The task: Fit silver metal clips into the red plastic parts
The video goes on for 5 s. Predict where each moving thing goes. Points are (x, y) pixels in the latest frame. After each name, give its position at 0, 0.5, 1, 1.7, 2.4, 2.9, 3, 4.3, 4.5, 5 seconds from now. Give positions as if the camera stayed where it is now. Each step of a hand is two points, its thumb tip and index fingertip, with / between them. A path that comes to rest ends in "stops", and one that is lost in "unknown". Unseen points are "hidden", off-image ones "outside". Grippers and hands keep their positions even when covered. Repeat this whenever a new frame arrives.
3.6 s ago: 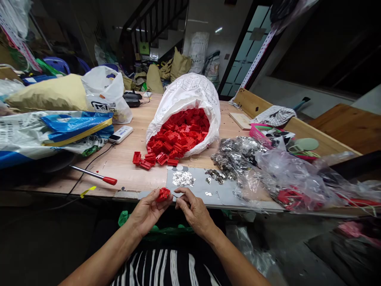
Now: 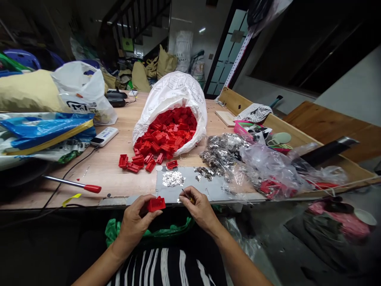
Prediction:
small yellow-handled screwdriver: (188, 196) (172, 205) (173, 208) (179, 203) (173, 203) (172, 201) (172, 201) (171, 202) (168, 203) hidden
small silver metal clip: (179, 200) (166, 205) (167, 207) (166, 203) hidden hidden hidden hidden hidden hidden
left hand: (160, 213)/(156, 199) (162, 211)/(161, 201) (162, 212)/(163, 203) (159, 214)/(158, 203) (160, 215)/(160, 206) (160, 214)/(159, 203) (160, 214)/(159, 204) (155, 208)/(156, 194) (156, 206)/(158, 192) (157, 206)/(160, 188)
right hand: (181, 196)/(182, 199) (168, 204)/(167, 205) (171, 208)/(168, 211) (170, 205)/(167, 204) (163, 208)/(168, 207) (162, 206)/(167, 207) (162, 206)/(167, 207) (170, 206)/(165, 202) (169, 206)/(161, 202) (165, 207)/(158, 205)

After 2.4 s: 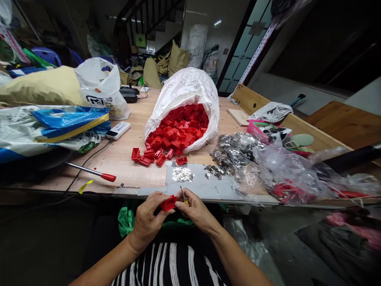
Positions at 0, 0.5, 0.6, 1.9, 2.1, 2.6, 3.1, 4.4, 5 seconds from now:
red plastic part: (169, 203) (168, 201) (168, 201) (165, 196) (165, 195) (166, 193) (165, 194) (167, 189) (163, 194)
left hand: (171, 208)/(171, 199) (171, 206)/(170, 196) (171, 206)/(170, 197) (166, 200)/(167, 188) (166, 199)/(169, 185) (167, 199)/(171, 182) (166, 198)/(171, 182) (169, 194)/(172, 181) (162, 187)/(166, 189)
right hand: (175, 201)/(179, 201) (173, 199)/(178, 200) (173, 199)/(178, 201) (180, 200)/(175, 196) (178, 200)/(172, 196) (175, 201)/(168, 198) (176, 200)/(169, 197) (178, 197)/(171, 194) (175, 198)/(169, 184)

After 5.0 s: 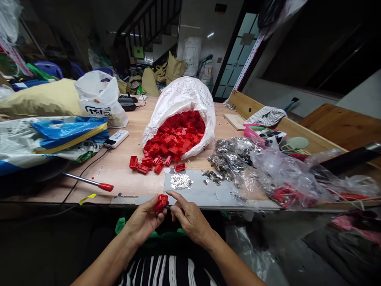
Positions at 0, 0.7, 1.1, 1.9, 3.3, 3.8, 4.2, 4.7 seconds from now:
red plastic part: (161, 203) (165, 216) (163, 211) (160, 206) (165, 206) (166, 205) (168, 207) (165, 201)
small yellow-handled screwdriver: hidden (174, 212) (203, 188) hidden (181, 200) (183, 200) (182, 199) (185, 198)
left hand: (159, 196)/(163, 197) (165, 209)/(168, 210) (166, 207)/(163, 198) (165, 211)/(160, 201) (171, 208)/(169, 201) (172, 208)/(168, 200) (173, 211)/(171, 202) (169, 205)/(168, 196)
right hand: (172, 207)/(166, 192) (168, 222)/(168, 211) (200, 189)/(197, 187) (193, 183)/(193, 183) (174, 201)/(172, 199) (175, 201)/(175, 198) (175, 202)/(176, 199) (181, 198)/(176, 194)

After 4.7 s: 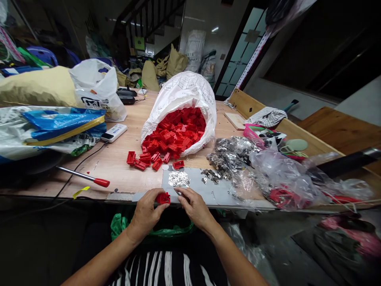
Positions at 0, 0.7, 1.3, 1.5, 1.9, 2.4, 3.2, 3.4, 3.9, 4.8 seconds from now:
red plastic part: (163, 199) (166, 194) (167, 193) (167, 193) (160, 196) (160, 204) (159, 217) (154, 220) hidden hidden
small yellow-handled screwdriver: (183, 195) (178, 198) (173, 198) (175, 197) (183, 197) hidden hidden hidden hidden (209, 188)
left hand: (166, 202)/(166, 193) (168, 199)/(174, 184) (168, 198)/(174, 186) (168, 198)/(173, 187) (166, 200)/(167, 191) (159, 197)/(160, 198) (164, 214)/(158, 218) (157, 219)/(157, 221) (161, 223)/(165, 217) (158, 170)/(159, 166)
right hand: (179, 196)/(174, 192) (178, 200)/(173, 199) (176, 199)/(172, 200) (176, 199)/(172, 199) (183, 201)/(178, 196) (169, 210)/(163, 197) (205, 193)/(196, 192) (234, 198)/(228, 197) (199, 194)/(196, 195) (208, 190)/(205, 189)

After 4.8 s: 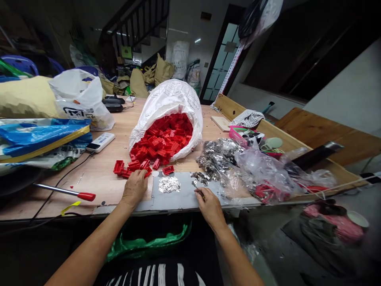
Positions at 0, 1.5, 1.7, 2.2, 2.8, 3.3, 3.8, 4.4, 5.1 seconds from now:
red plastic part: (147, 172) (153, 209) (154, 208) (156, 211) (157, 213) (158, 213) (159, 221) (158, 222) (150, 209)
small yellow-handled screwdriver: (198, 191) hidden (197, 183) (178, 199) (170, 210) (180, 203) (175, 208) (175, 211) (172, 206)
left hand: (147, 177)/(149, 173) (154, 214)/(153, 204) (155, 213)/(155, 204) (157, 214)/(159, 208) (157, 215)/(161, 209) (156, 217)/(160, 210) (155, 224)/(163, 215) (158, 228)/(158, 217) (152, 214)/(152, 204)
right hand: (197, 192)/(194, 192) (195, 183)/(193, 183) (194, 184)/(193, 182) (170, 201)/(171, 202) (167, 208)/(163, 210) (169, 205)/(167, 205) (163, 214)/(168, 208) (167, 219)/(164, 211) (174, 189)/(173, 189)

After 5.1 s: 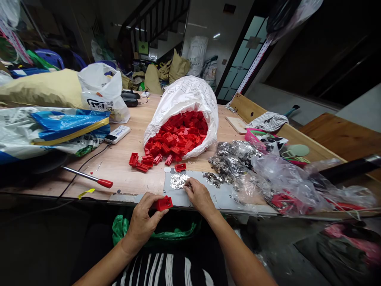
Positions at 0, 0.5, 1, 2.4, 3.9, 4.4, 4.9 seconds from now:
red plastic part: (164, 203) (166, 205) (168, 204) (167, 195) (168, 194) (168, 193) (163, 200)
small yellow-handled screwdriver: (185, 203) (183, 199) (184, 201) (181, 200) (179, 201) (175, 201) hidden
left hand: (165, 208)/(165, 198) (165, 209)/(171, 196) (167, 210)/(173, 195) (169, 201)/(173, 189) (170, 201)/(175, 188) (169, 200)/(175, 187) (166, 199)/(164, 193)
right hand: (186, 187)/(185, 187) (171, 203)/(176, 200) (171, 204)/(177, 201) (180, 202)/(175, 198) (180, 203)/(175, 201) (177, 201)/(173, 201) (178, 208)/(172, 195)

